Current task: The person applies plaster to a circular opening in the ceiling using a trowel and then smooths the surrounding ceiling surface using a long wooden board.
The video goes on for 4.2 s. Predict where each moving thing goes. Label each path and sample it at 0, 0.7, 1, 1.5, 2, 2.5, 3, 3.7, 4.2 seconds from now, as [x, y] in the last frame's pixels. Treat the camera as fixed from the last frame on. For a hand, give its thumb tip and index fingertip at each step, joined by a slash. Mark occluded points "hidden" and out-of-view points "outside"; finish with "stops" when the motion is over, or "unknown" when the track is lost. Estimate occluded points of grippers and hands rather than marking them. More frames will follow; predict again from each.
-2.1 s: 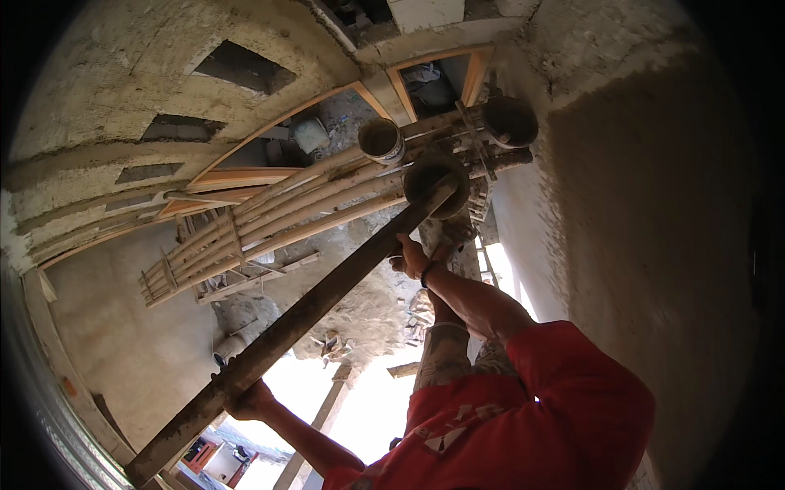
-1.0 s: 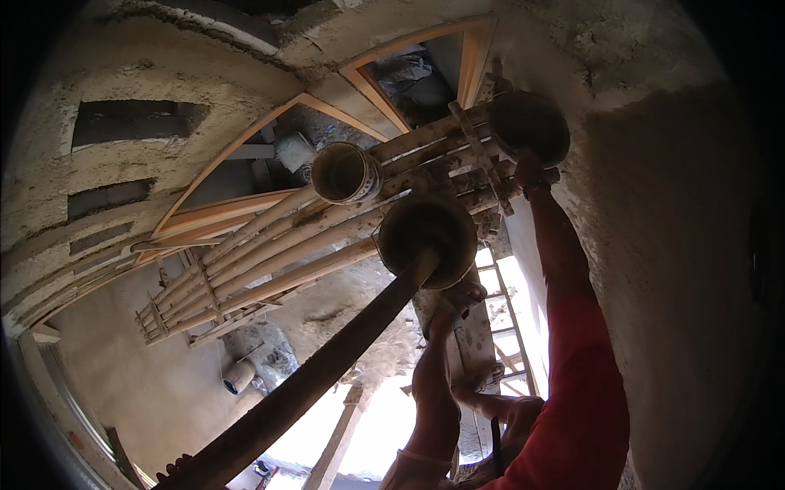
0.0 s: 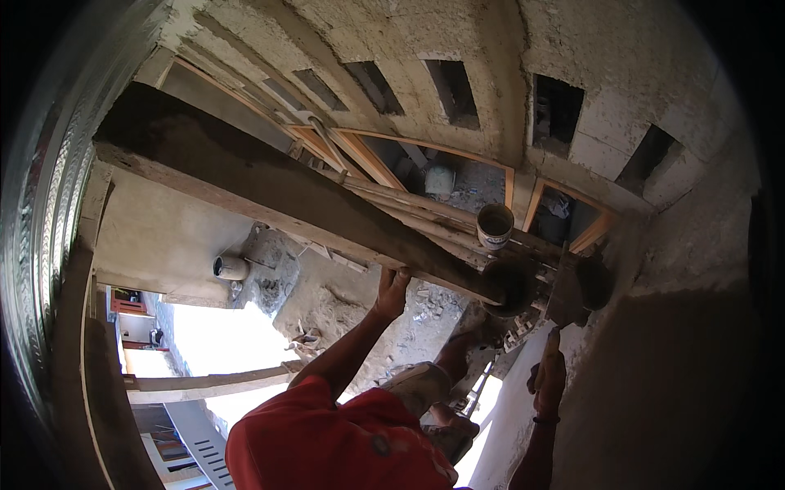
long wooden board: [331, 220] [340, 254] [346, 281] [401, 265] [436, 255] [416, 248] [404, 172] [538, 246] [488, 256]
metal trowel with wooden handle: [563, 304] [428, 301] [468, 295] [515, 282] [501, 306] [497, 301] [521, 285] hidden hidden
left hand: [400, 265]/[407, 251] [427, 308]/[427, 301] [414, 306]/[410, 310] [403, 282]/[391, 261] [400, 249]/[395, 219] [364, 233]/[379, 214] [465, 223]/[440, 201] [520, 271]/[531, 233] [537, 227]/[512, 191]
right hand: [548, 359]/[545, 353] [402, 403]/[424, 369] [448, 357]/[466, 336] [499, 309]/[504, 300] [494, 327]/[500, 320] [495, 323]/[498, 312] [512, 322]/[519, 307] [529, 261]/[549, 232] [501, 251]/[522, 225]

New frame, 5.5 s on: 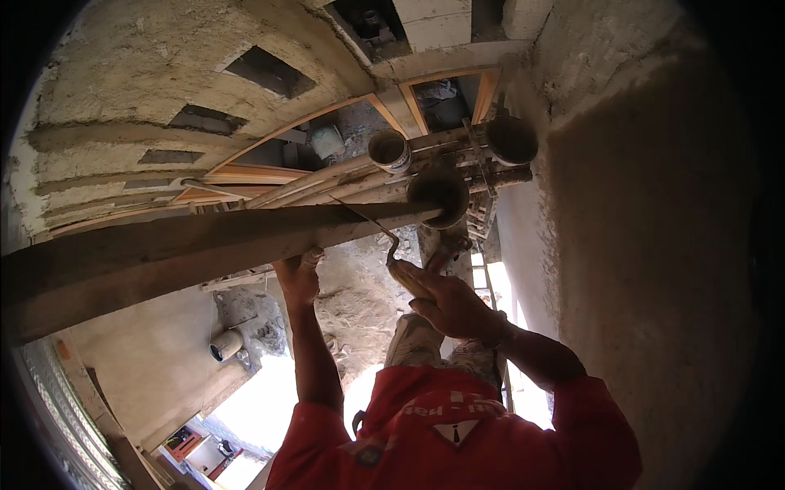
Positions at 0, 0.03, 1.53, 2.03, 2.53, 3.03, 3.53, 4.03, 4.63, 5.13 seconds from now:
long wooden board: [251, 241] [253, 242] outside outside outside [531, 0] stops
metal trowel with wooden handle: [380, 230] [390, 228] [534, 293] [537, 325] [519, 361] [522, 373] [518, 392] [514, 414] [528, 405] [557, 368]
left hand: [319, 248]/[296, 227] [317, 251]/[293, 230] [485, 29]/[455, 4] [532, 25]/[512, 5] [548, 8]/outside [496, 163]/[496, 146] [454, 229]/[450, 222] [425, 276]/[420, 269] [387, 322]/[380, 310] [371, 315]/[365, 305]
right hand: [415, 304]/[405, 260] [421, 296]/[413, 256] [528, 312]/[525, 310] [529, 340]/[523, 342] [513, 370]/[515, 366] [502, 385]/[495, 389] [499, 405]/[489, 406] [507, 422]/[492, 426] [527, 417]/[518, 429] [556, 393]/[551, 404]

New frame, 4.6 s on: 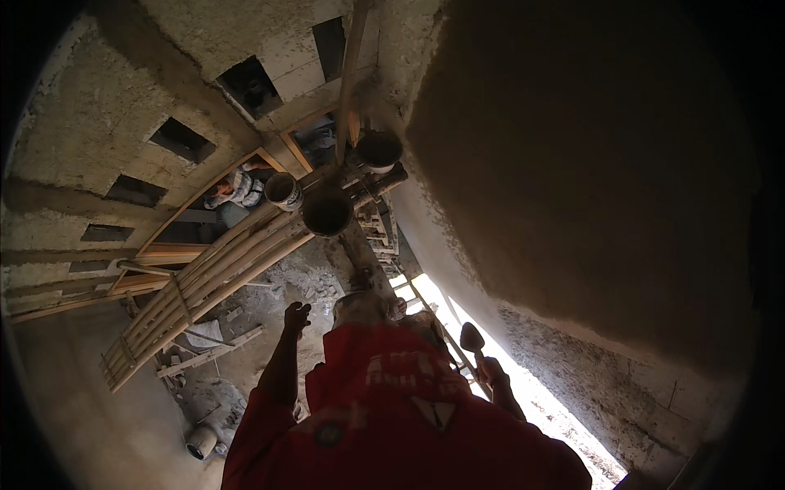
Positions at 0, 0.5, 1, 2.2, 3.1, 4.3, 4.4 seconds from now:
metal trowel with wooden handle: [472, 342] [471, 288] [469, 320] [412, 256] [410, 242] [388, 230] [389, 232]
white Avitex paint bucket: [283, 191] [283, 191] [283, 191] [283, 191] [282, 191] [296, 212] [296, 212]
left hand: [309, 306]/[303, 302] [294, 302]/[289, 301] [302, 345]/[298, 345] [283, 325]/[279, 326] [284, 203]/[274, 195] [290, 196]/[293, 190] [292, 195]/[295, 189]
right hand: [478, 352]/[477, 369] [483, 308]/[485, 320] [478, 328]/[483, 346] [424, 269]/[432, 275] [414, 261]/[417, 260] [397, 248]/[400, 247] [398, 250]/[401, 249]

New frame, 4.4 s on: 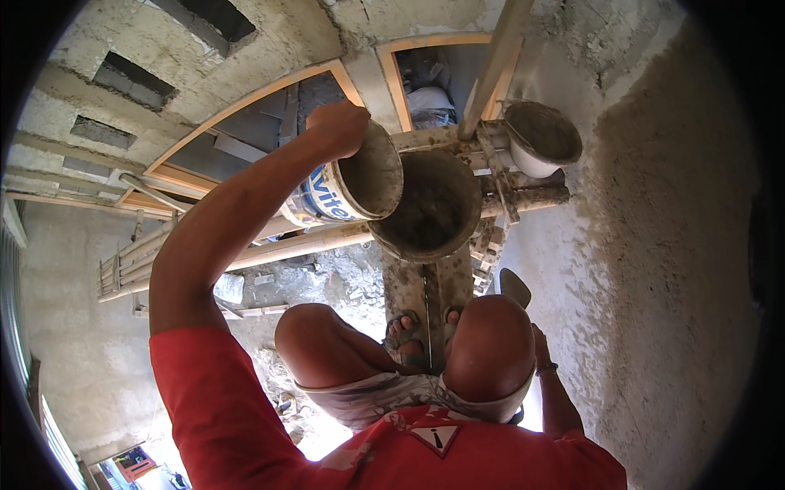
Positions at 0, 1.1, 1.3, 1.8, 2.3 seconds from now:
metal trowel with wooden handle: [515, 289] [510, 285] [508, 283] [512, 235] [426, 181]
white Avitex paint bucket: [346, 178] [364, 190] [364, 189] [340, 184] [319, 150]
left hand: [347, 130]/[361, 123] [386, 135]/[384, 135] [389, 137]/[387, 136] [340, 134]/[342, 127] [281, 146]/[280, 137]
right hand: [518, 332]/[522, 329] [517, 325]/[518, 325] [516, 321]/[518, 323] [524, 291]/[531, 271] [446, 194]/[451, 197]

